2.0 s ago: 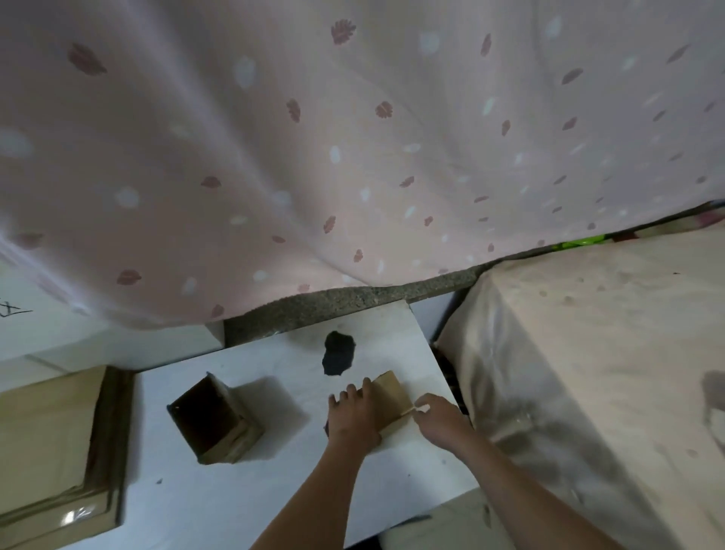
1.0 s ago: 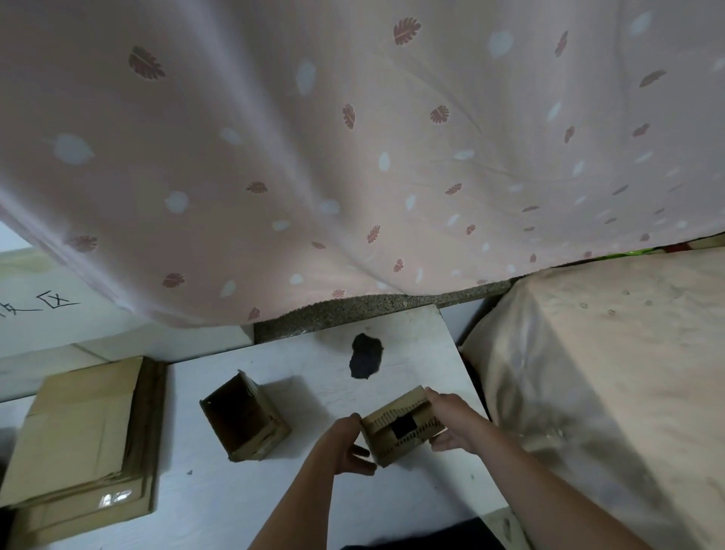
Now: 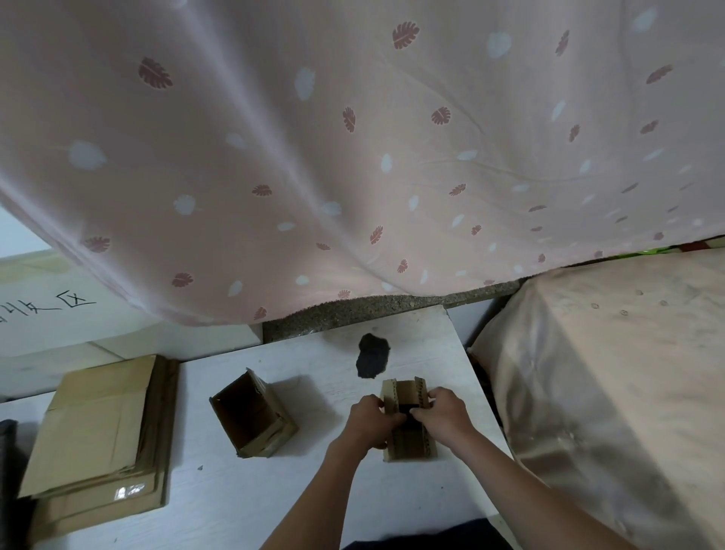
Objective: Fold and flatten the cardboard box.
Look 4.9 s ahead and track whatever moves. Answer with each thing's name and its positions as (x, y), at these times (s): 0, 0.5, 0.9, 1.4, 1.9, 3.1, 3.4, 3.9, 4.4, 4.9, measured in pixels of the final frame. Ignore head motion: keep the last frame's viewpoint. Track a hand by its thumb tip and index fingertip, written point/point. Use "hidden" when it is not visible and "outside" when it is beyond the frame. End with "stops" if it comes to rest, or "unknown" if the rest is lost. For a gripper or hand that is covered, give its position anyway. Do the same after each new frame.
small brown cardboard box: (407, 421) (406, 418) (414, 430) (418, 424) (414, 411) (403, 411) (403, 415) (403, 422) (413, 439) (419, 455)
left hand: (403, 413)/(383, 403) (369, 413)/(378, 420) (391, 399)/(363, 383) (408, 421)/(386, 414) (389, 408)/(407, 401) (399, 421)/(388, 395) (397, 420)/(386, 394) (406, 420)/(384, 391) (403, 432)/(371, 410) (425, 484)/(383, 518)
right hand: (411, 406)/(417, 401) (444, 403)/(446, 417) (418, 396)/(419, 402) (424, 412)/(454, 407) (450, 372)/(448, 379) (407, 414)/(414, 384) (408, 415)/(414, 384) (404, 410)/(410, 380) (411, 407)/(412, 390) (440, 428)/(441, 431)

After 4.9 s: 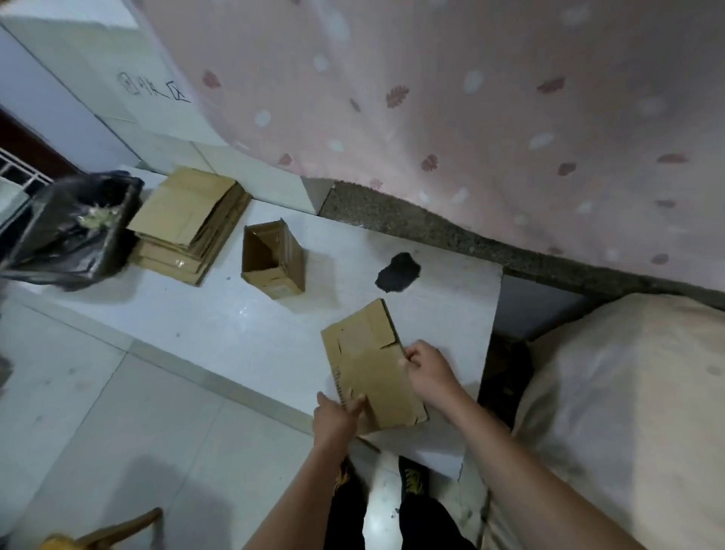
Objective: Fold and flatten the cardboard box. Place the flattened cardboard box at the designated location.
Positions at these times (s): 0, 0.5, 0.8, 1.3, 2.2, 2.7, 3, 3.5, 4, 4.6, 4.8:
small brown cardboard box: (373, 367) (246, 371) (68, 421) outside (12, 234) (50, 196) (55, 180) (81, 186) (148, 194) (180, 206) (180, 203)
left hand: (365, 393)/(320, 394) (210, 393)/(208, 392) (30, 451)/(27, 433) outside outside (16, 205)/(18, 196) (32, 188)/(35, 180) (66, 188)/(64, 181) (124, 193)/(125, 193) (155, 213)/(160, 176) (168, 204)/(178, 179)
right hand: (401, 357)/(401, 360) (291, 354)/(282, 358) (98, 399)/(97, 393) outside (37, 225)/(36, 216) (68, 197)/(81, 189) (67, 183)/(71, 176) (79, 187)/(107, 184) (151, 195)/(179, 194) (190, 212)/(214, 206) (186, 202)/(204, 185)

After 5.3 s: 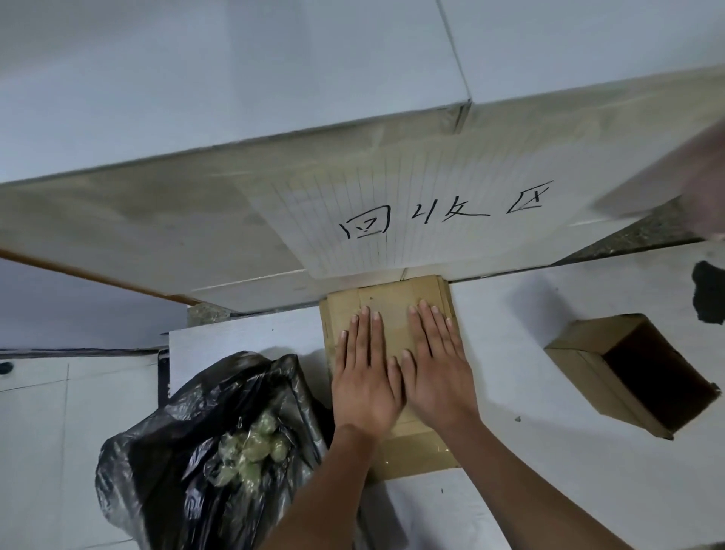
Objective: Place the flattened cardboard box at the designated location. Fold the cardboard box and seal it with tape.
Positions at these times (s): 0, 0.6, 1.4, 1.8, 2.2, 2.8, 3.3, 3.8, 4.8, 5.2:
small brown cardboard box: (631, 374) (631, 374) (631, 374) (631, 374) (631, 374) (627, 372) (587, 358) (628, 378) outside outside
left hand: (391, 355)/(370, 318) (398, 356)/(377, 315) outside/(518, 531) outside outside (692, 410)/(644, 382) (628, 326)/(586, 319) (629, 358)/(611, 372) outside outside
right hand: (408, 348)/(419, 309) (412, 350)/(423, 306) outside outside outside outside (680, 384)/(663, 405) outside/(723, 404) outside outside

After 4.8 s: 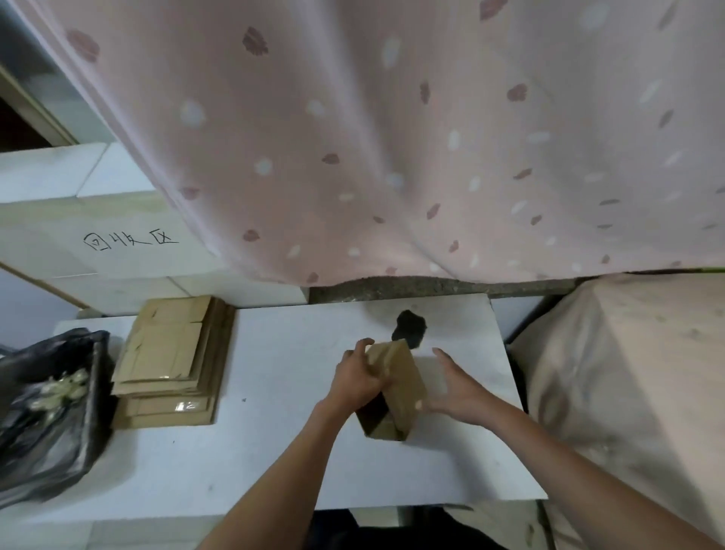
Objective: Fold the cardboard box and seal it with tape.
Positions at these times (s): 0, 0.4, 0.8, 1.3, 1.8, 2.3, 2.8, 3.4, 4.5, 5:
small brown cardboard box: (392, 390) (400, 416) (420, 386) (424, 402) (427, 408) (422, 401) (415, 412) stops
left hand: (392, 376)/(374, 341) (421, 427)/(427, 354) (418, 429)/(397, 367) (423, 425)/(409, 375) (415, 418)/(402, 395) (439, 437)/(396, 376) (406, 435)/(405, 378) (425, 426)/(399, 381) stops
right hand: (412, 405)/(429, 347) (424, 428)/(411, 377) (424, 396)/(451, 389) (441, 421)/(440, 375) (437, 397)/(450, 368) (438, 408)/(445, 393) (428, 417)/(426, 400) (435, 411)/(427, 394) (423, 406)/(424, 404) (437, 401)/(438, 406)

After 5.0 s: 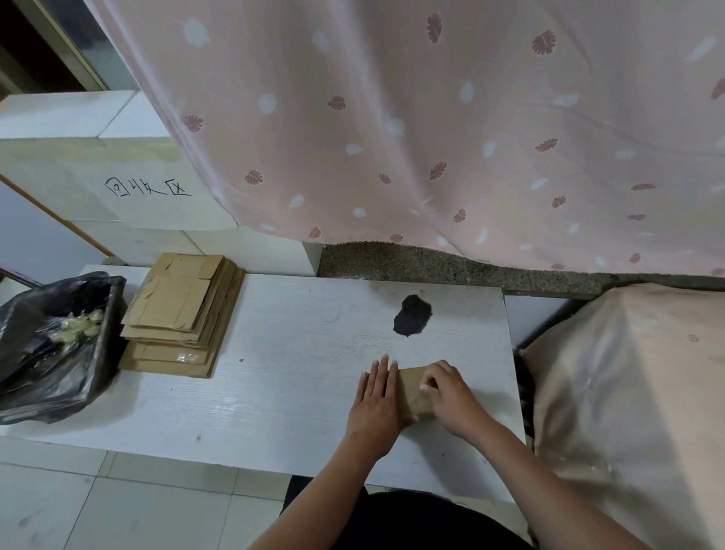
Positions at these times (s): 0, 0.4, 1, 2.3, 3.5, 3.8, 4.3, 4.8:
clear packing tape strip: hidden hidden (433, 373) (426, 388) (408, 395) (429, 383) (445, 374) (436, 380)
left hand: (416, 408)/(390, 358) (417, 409)/(388, 359) (413, 409)/(423, 353) (415, 400)/(391, 352) (408, 394)/(388, 355) (402, 396)/(380, 355) stops
right hand: (425, 384)/(425, 389) (430, 365)/(437, 375) (441, 373)/(426, 365) (434, 375)/(428, 382) (409, 380)/(399, 383) (418, 384)/(428, 384) (459, 372)/(463, 370) (440, 381)/(444, 384)

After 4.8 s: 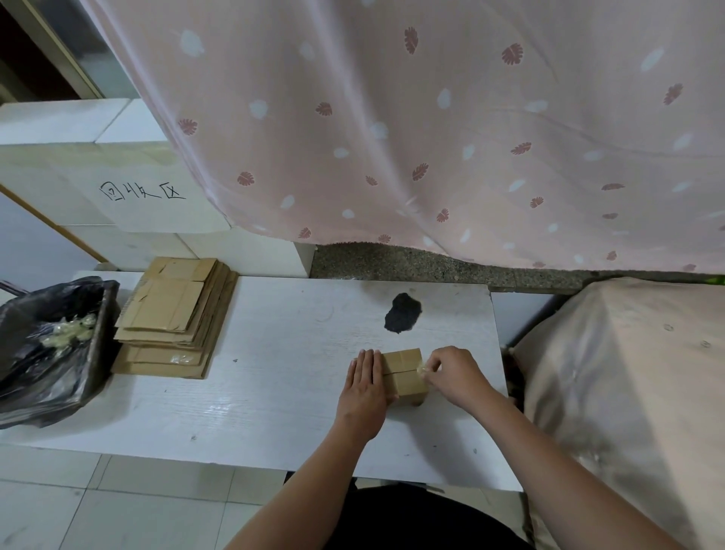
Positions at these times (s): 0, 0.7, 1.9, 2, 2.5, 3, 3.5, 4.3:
clear packing tape strip: (425, 371) (408, 366) (406, 372) (406, 371) (398, 377) (401, 369) (417, 356) (289, 376)
left hand: (394, 386)/(371, 349) (399, 392)/(400, 339) (400, 387)/(378, 347) (397, 387)/(376, 350) (399, 387)/(376, 352) (397, 386)/(375, 351) (395, 385)/(375, 349) (234, 369)/(220, 352)
right hand: (429, 372)/(433, 374) (404, 368)/(416, 364) (413, 372)/(408, 362) (411, 374)/(408, 371) (397, 383)/(399, 372) (401, 379)/(403, 375) (410, 352)/(404, 353) (288, 376)/(283, 373)

